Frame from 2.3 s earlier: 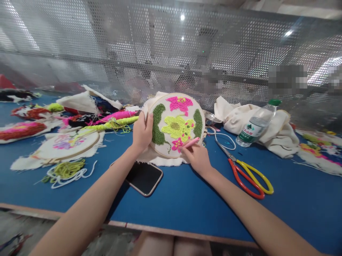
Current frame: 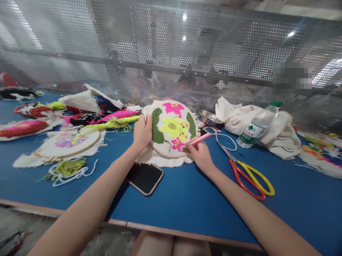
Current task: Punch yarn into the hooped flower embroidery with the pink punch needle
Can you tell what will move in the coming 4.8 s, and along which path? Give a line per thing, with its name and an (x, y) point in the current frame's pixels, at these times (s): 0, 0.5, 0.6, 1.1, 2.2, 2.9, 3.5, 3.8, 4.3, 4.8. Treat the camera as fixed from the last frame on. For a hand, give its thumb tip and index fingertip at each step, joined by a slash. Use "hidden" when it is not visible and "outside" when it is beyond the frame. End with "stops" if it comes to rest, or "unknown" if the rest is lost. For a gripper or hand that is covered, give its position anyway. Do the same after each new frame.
wooden hoop with flower embroidery: (174, 128) (173, 129) (173, 129) (176, 127) (183, 158) (178, 118) (187, 120) (186, 120) (186, 125) (188, 125)
pink punch needle: (198, 140) (192, 148) (192, 148) (212, 131) (223, 131) (224, 132) (230, 131) (220, 134) (219, 134) (228, 132)
left hand: (150, 116)/(147, 124) (150, 116)/(147, 125) (149, 116)/(148, 124) (150, 115)/(151, 122) (164, 123)/(167, 130) (149, 116)/(157, 117) (158, 121)/(161, 124) (163, 123)/(160, 123) (164, 129)/(160, 132) (156, 125)/(155, 127)
right hand: (186, 143)/(186, 146) (181, 150)/(182, 152) (181, 151)/(181, 153) (206, 133)/(202, 130) (213, 128)/(206, 132) (219, 123)/(215, 139) (215, 127)/(221, 137) (214, 131)/(218, 138) (214, 132)/(216, 138) (220, 128)/(222, 137)

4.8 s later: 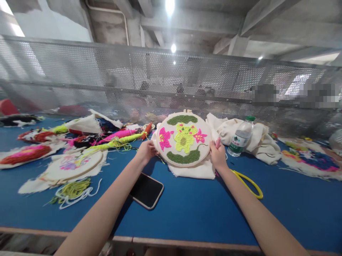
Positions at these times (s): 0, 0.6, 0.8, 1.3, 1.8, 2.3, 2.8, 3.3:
wooden hoop with flower embroidery: (183, 140) (184, 141) (184, 141) (179, 142) (180, 143) (178, 144) (183, 150) (186, 168)
pink punch needle: (217, 144) (216, 144) (216, 144) (210, 147) (210, 147) (209, 148) (219, 142) (207, 153)
left hand: (156, 142)/(156, 144) (160, 136)/(161, 140) (166, 141)/(163, 138) (162, 141)/(159, 137) unknown
right hand: (210, 141)/(213, 148) (211, 141)/(213, 148) (211, 141)/(212, 148) (206, 144)/(208, 150) (206, 144)/(208, 149) (204, 144)/(208, 151) (211, 140)/(209, 149) (207, 157)/(210, 157)

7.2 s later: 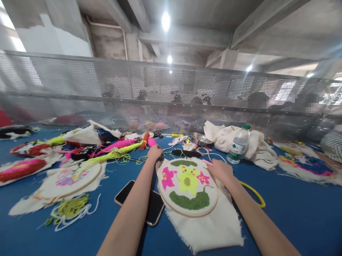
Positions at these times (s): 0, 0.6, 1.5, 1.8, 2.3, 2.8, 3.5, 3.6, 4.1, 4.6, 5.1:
pink punch needle: (208, 163) (203, 161) (203, 138) (209, 129) (229, 120) (255, 118) (266, 124) (271, 126) (239, 125) (185, 134) (199, 124)
black yarn skein: (186, 153) (186, 153) (188, 148) (193, 144) (205, 132) (224, 118) (237, 105) (242, 107) (221, 140) (223, 152) (223, 152)
loose tangle of neon yellow yarn: (177, 141) (177, 141) (177, 141) (186, 147) (189, 147) (190, 148) (175, 151) (174, 148) (160, 151) (178, 153) (177, 151)
left hand: (163, 151)/(161, 148) (167, 144)/(165, 143) (182, 150)/(182, 147) (184, 153)/(184, 153) (187, 152)/(185, 155) (178, 147)/(177, 140) (175, 138)/(174, 142) (170, 138)/(169, 142) (161, 136)/(163, 140) (180, 138)/(180, 143) (180, 141)/(178, 146)
right hand: (209, 165)/(213, 167) (205, 162)/(206, 162) (197, 145)/(199, 147) (201, 136)/(203, 137) (216, 121)/(216, 121) (242, 113)/(238, 111) (254, 117)/(255, 119) (259, 119)/(260, 121) (233, 129)/(235, 128) (179, 136)/(181, 142) (190, 127)/(191, 133)

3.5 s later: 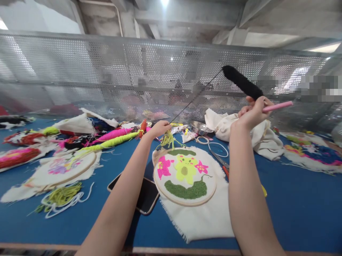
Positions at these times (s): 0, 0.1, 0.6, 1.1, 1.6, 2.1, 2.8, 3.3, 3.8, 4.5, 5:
pink punch needle: (277, 107) (282, 110) (243, 110) (182, 121) (198, 110) (250, 110) (206, 114) (183, 121) (201, 111) (227, 110) (228, 109)
black yarn skein: (243, 83) (249, 86) (222, 127) (219, 144) stops
loose tangle of neon yellow yarn: (168, 139) (168, 136) (153, 140) (171, 141) (171, 139) (161, 143) (170, 133) (173, 135) (173, 134) hidden hidden
left hand: (172, 126)/(171, 131) (166, 127)/(165, 131) (156, 125)/(159, 129) (177, 126)/(176, 132) (177, 130)/(175, 135) (166, 134)/(164, 137) (174, 126)/(174, 130) (179, 126)/(180, 130) (178, 132)/(174, 134) unknown
right hand: (262, 99)/(263, 101) (268, 102)/(269, 104) (236, 115)/(239, 115) (175, 124)/(178, 130) (187, 114)/(188, 120) (235, 109)/(236, 113) (198, 119)/(198, 121) (177, 130)/(181, 132) (192, 118)/(196, 121) (219, 117)/(219, 119) (220, 116)/(220, 119)

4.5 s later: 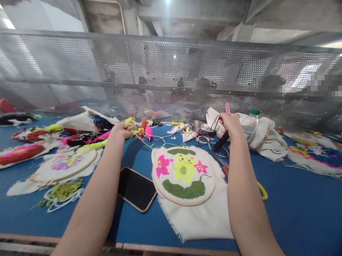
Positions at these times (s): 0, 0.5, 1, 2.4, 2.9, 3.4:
pink punch needle: (228, 110) (229, 109) (221, 110) hidden (211, 111) (205, 111)
loose tangle of neon yellow yarn: hidden hidden (101, 141) (122, 122) (97, 141) (97, 141)

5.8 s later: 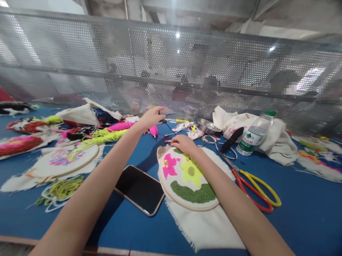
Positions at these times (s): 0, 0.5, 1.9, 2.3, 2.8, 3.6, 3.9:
right hand: (172, 144)/(172, 145) (166, 143)/(167, 141) (186, 119)/(187, 123) (188, 117)/(188, 119) (181, 124)/(183, 128) (188, 120)/(188, 125) (189, 124)/(189, 129)

